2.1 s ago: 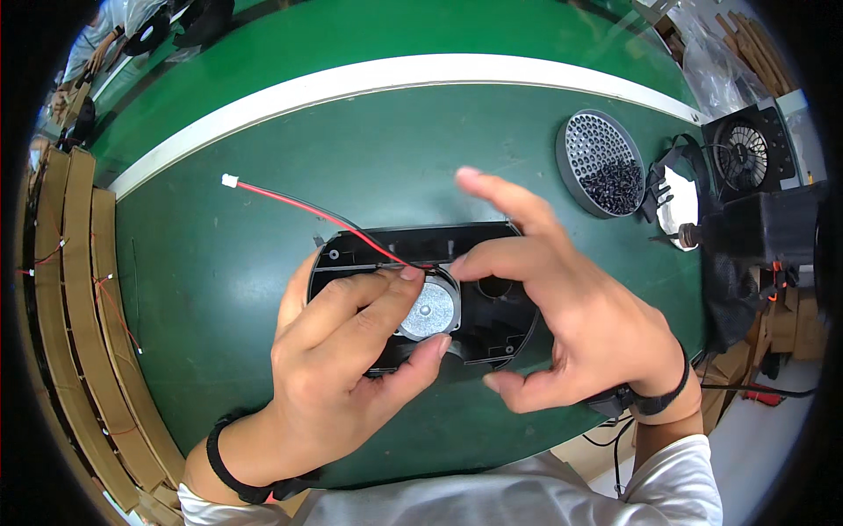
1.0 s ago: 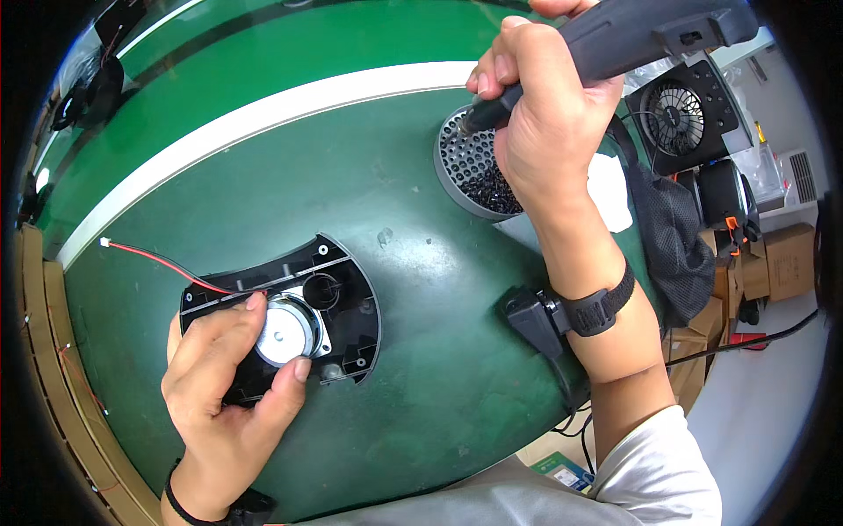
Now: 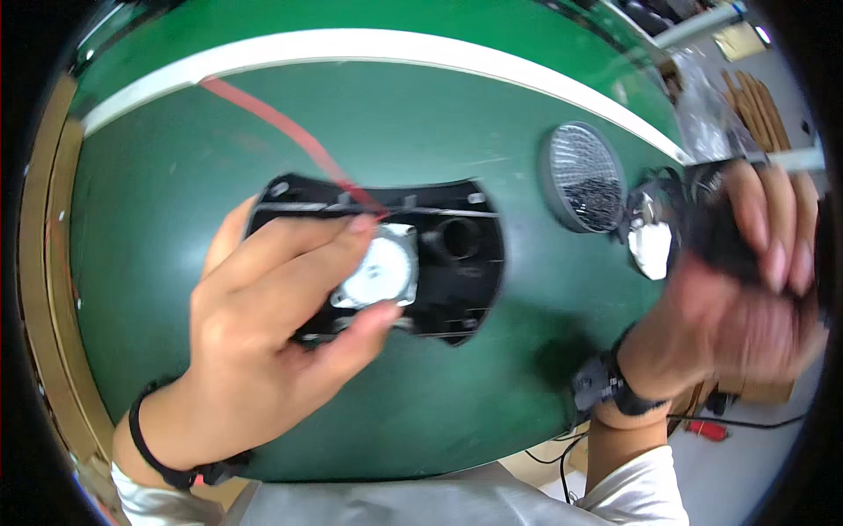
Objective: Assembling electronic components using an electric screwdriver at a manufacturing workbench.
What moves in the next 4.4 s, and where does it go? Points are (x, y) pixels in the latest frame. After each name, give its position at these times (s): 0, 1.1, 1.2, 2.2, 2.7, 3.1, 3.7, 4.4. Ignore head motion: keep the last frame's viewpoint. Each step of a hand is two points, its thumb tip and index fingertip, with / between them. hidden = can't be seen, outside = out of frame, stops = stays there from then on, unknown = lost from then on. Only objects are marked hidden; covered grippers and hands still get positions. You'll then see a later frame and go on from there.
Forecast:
black plastic housing with speaker and red wire: (378, 260) (383, 260) (381, 260) (376, 245) (376, 241) (375, 240) (361, 227) (368, 222)
dark gray electric screwdriver: (771, 243) (654, 367) (648, 371) (723, 361) (706, 381) (696, 381) (695, 296) (647, 284)
left hand: (360, 312)/(360, 240) (376, 327)/(384, 251) (376, 327)/(384, 251) (386, 353)/(398, 291) (394, 356)/(400, 331) (388, 354)/(399, 326) (353, 315)/(374, 251) (357, 312)/(374, 247)
right hand: (816, 257)/(812, 260) (588, 437)/(680, 324) (564, 454)/(663, 343) unknown

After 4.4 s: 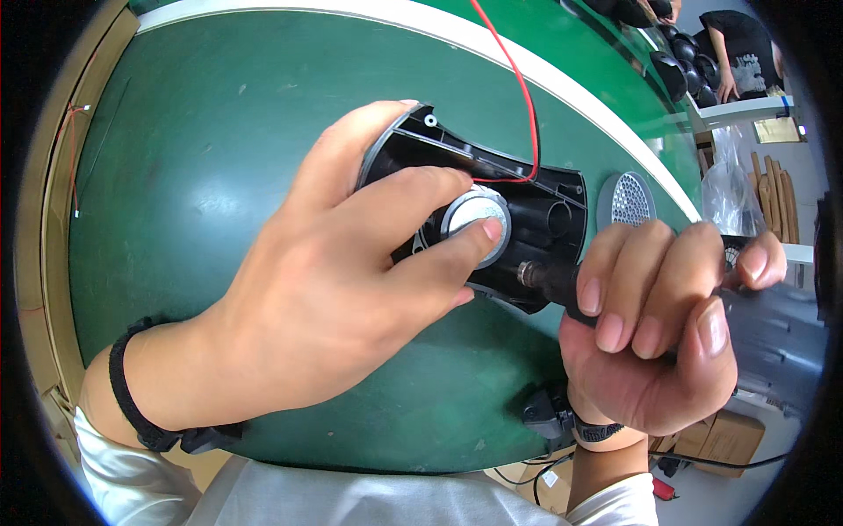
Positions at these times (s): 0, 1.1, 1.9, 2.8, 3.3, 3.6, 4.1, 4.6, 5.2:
black plastic housing with speaker and red wire: (472, 210) (432, 203) (375, 245) (381, 255) (437, 265) (444, 264) (454, 261) (445, 247) (462, 253)
dark gray electric screwdriver: (698, 322) (775, 326) (755, 222) (764, 254) (712, 371) (695, 352) (682, 361) (695, 355) (806, 349)
left hand: (426, 296)/(480, 236) (353, 253)/(430, 231) (365, 314)/(443, 248) (362, 321)/(435, 236) (395, 320)/(452, 254) (391, 307)/(443, 251) (410, 314)/(460, 259) (400, 310)/(449, 250) (419, 308)/(477, 252)

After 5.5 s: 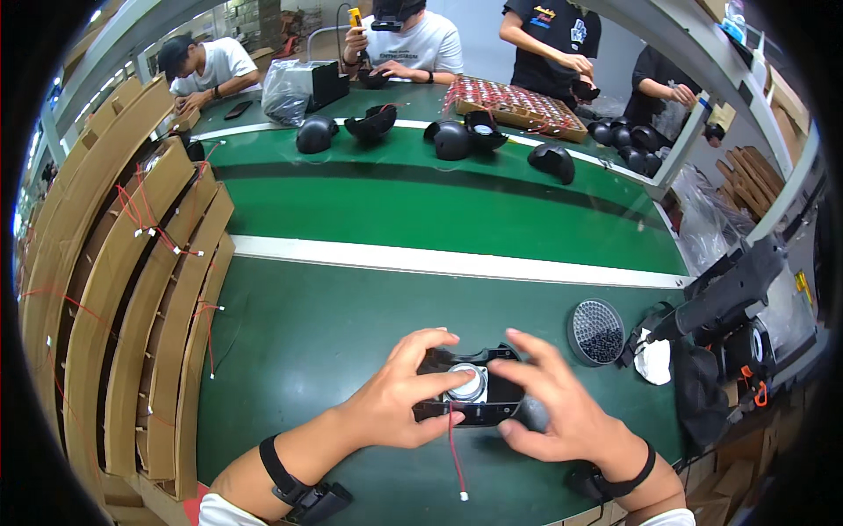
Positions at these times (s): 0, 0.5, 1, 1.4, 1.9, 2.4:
black plastic housing with speaker and red wire: (468, 387) (473, 264) (574, 174) (550, 171) stops
black curved plastic housing: (371, 124) (371, 124) (371, 124) (371, 124) (364, 121) (352, 125)
left hand: (456, 420)/(474, 379) (411, 347)/(387, 293) (435, 364)/(431, 324) (441, 370)/(440, 328) (441, 375)/(435, 345) (439, 380)/(440, 353)
right hand: (504, 428)/(502, 370) (487, 269)/(508, 255) (575, 180)/(596, 179) (369, 134)/(378, 106) (338, 151)/(349, 124) (331, 151)/(339, 130)

